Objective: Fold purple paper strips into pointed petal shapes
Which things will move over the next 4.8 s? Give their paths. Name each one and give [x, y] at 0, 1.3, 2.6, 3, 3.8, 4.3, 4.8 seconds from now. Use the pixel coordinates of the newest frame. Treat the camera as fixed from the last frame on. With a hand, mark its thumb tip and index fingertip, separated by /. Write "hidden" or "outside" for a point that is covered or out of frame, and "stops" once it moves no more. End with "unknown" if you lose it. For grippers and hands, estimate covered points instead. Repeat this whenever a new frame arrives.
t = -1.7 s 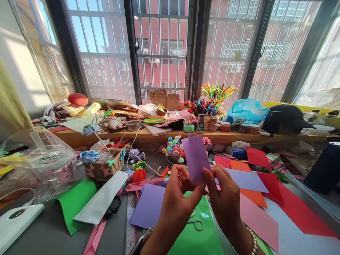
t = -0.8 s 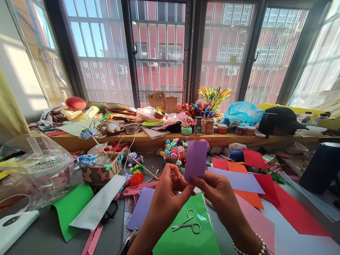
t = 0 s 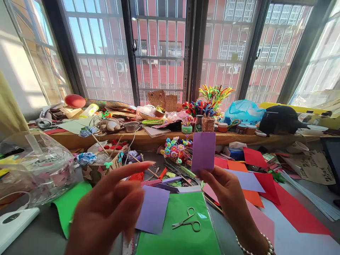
small purple folded paper: [203, 152] [177, 176] [188, 196] [188, 196] [187, 200] [185, 196] [186, 196]
left hand: [140, 191]/[144, 175] [179, 169]/[179, 167] [189, 173]/[190, 178] [187, 173]/[189, 178] [185, 170]/[185, 180] [186, 172]/[185, 176] [190, 175]/[190, 172]
right hand: [200, 172]/[193, 171] [186, 184]/[186, 206] [198, 178]/[192, 173] [197, 182]/[190, 176] [196, 188]/[187, 180] [194, 181]/[187, 178] [192, 178]/[192, 181]

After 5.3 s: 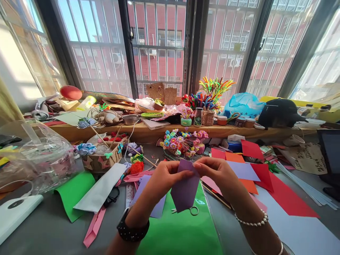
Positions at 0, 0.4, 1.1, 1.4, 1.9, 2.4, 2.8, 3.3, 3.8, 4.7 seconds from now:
small purple folded paper: [185, 186] [184, 188] [186, 190] [183, 187] [182, 189] [180, 190] [180, 185] [178, 180] [178, 189] [183, 148]
left hand: [194, 173]/[195, 173] [193, 174]/[194, 176] [194, 173]/[194, 174] [193, 172]/[190, 176] [191, 177]/[189, 180] [192, 181]/[190, 182] [193, 176]/[190, 181] [189, 170]/[186, 176] [192, 178]/[189, 184] [187, 160]/[190, 160]
right hand: [194, 164]/[194, 171] [191, 165]/[192, 173] [192, 163]/[193, 170] [190, 168]/[195, 176] [190, 172]/[194, 181] [191, 170]/[196, 181] [191, 168]/[195, 178] [190, 174]/[194, 182] [190, 172]/[198, 185] [193, 161]/[189, 165]

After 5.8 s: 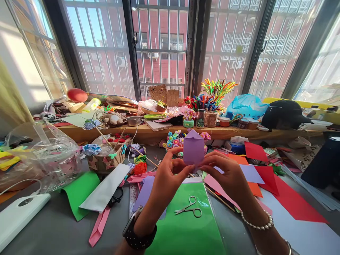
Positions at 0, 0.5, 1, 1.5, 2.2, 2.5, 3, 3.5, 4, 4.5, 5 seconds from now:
small purple folded paper: [193, 149] [194, 152] [187, 152] [187, 153] [188, 154] [191, 150] [193, 149] [191, 150] [202, 174] [197, 168] [197, 169]
left hand: [195, 166]/[185, 151] [201, 175]/[187, 153] [201, 171]/[189, 154] [203, 174]/[189, 154] [202, 174]/[194, 158] [200, 167]/[193, 155] [197, 167]/[183, 154] [196, 169]/[182, 159] [191, 175]/[190, 180] [190, 166]/[193, 166] [192, 165]/[194, 164]
right hand: [201, 167]/[201, 169] [200, 169]/[201, 172] [195, 166]/[192, 162] [194, 166]/[195, 171] [194, 167]/[195, 172] [198, 162]/[197, 173] [197, 162]/[195, 171] [209, 154]/[202, 163] [206, 164]/[203, 163] [208, 162]/[206, 161] [206, 164]/[203, 161]

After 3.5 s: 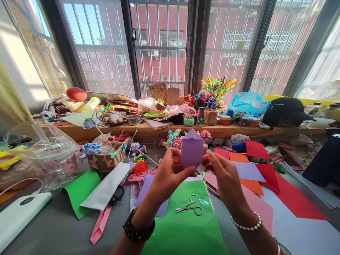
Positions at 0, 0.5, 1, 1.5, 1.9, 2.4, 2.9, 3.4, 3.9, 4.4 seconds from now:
small purple folded paper: [192, 149] [202, 172] [198, 167] [197, 167] [195, 167] [196, 168] stops
left hand: [197, 168]/[183, 157] [192, 174]/[190, 178] [190, 164]/[193, 165] [192, 163]/[195, 162] [187, 154]/[191, 167] [191, 162]/[193, 163] [191, 165]/[194, 163] [184, 166]/[192, 160] [193, 166]/[196, 164] [193, 165]/[195, 163]
right hand: [210, 152]/[203, 161] [207, 162]/[204, 161] [209, 160]/[206, 159] [206, 163]/[203, 159] stops

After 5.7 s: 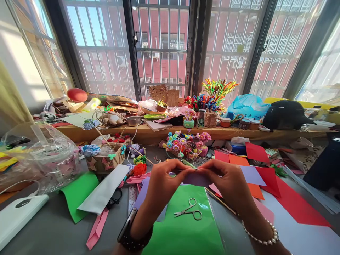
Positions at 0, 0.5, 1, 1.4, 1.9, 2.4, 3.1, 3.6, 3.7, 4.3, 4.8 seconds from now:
small purple folded paper: [196, 178] [196, 176] [196, 172] [196, 171] [196, 176] [200, 165] [205, 171] [205, 173] [204, 173] [192, 160] [192, 168]
left hand: [192, 170]/[191, 174] [190, 168]/[189, 170] [186, 161]/[189, 164] [187, 164]/[186, 165] [191, 170]/[192, 176] [197, 169]/[198, 176] [205, 175]/[207, 179] [205, 175]/[206, 183] [204, 174]/[203, 187] [190, 162]/[191, 162] [188, 168]/[187, 166]
right hand: [200, 169]/[198, 173] [200, 168]/[206, 174] [202, 163]/[205, 172] [204, 161]/[203, 168] [204, 164]/[204, 172] [206, 164]/[205, 161] [208, 163]/[205, 167] [206, 163]/[204, 168] [206, 163]/[205, 168] [203, 165]/[201, 168] [202, 165]/[196, 161]

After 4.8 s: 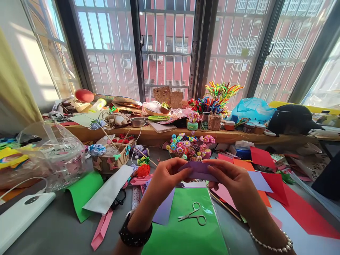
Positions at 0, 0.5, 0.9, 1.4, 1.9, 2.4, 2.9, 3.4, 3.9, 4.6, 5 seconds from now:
left hand: [194, 171]/[193, 169] [196, 172]/[202, 167] [195, 174]/[204, 170] [198, 173]/[199, 169] [198, 173]/[198, 171] [197, 173]/[197, 170] [198, 171]/[198, 170] [196, 171]/[202, 172] [195, 169]/[196, 170] [192, 166]/[193, 167] [189, 175]/[193, 175]
right hand: [209, 168]/[203, 164] [209, 169]/[201, 166] [207, 170]/[200, 170] [205, 172]/[200, 172] [203, 172]/[201, 174] [203, 168]/[200, 175] [204, 167]/[201, 173] [200, 171]/[201, 176] [202, 169]/[206, 175] [207, 165]/[204, 167] [198, 175]/[196, 176]

